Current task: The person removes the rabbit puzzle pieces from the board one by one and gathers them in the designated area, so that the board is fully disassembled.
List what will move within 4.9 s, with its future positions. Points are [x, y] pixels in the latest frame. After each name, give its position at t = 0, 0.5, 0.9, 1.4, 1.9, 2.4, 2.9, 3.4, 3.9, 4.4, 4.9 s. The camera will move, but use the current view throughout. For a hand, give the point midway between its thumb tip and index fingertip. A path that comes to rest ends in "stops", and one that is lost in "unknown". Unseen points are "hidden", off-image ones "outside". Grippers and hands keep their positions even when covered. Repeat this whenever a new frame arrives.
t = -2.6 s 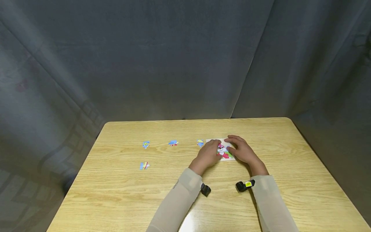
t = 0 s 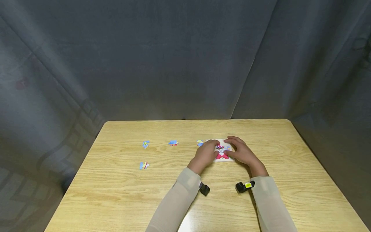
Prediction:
pink and white rabbit face puzzle piece: [219, 148] [219, 148] [218, 148] [206, 151] [188, 156] [178, 161] [175, 162] stops
left hand: [222, 148] [222, 148] [220, 148] [208, 150] [189, 155] [180, 160] [176, 163] [175, 164] [176, 164] [175, 163] [189, 154]

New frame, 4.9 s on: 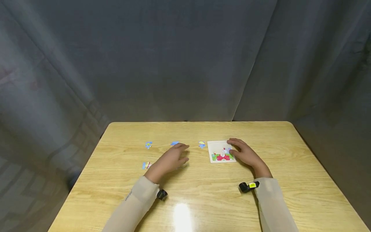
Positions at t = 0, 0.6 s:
left hand: [191, 154] [220, 145]

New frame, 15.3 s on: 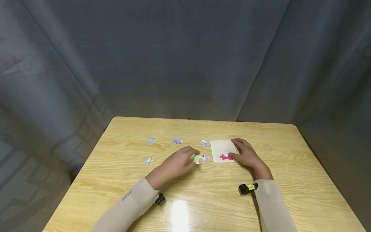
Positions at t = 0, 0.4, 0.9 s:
green corner puzzle piece: hidden [176, 166] [152, 176]

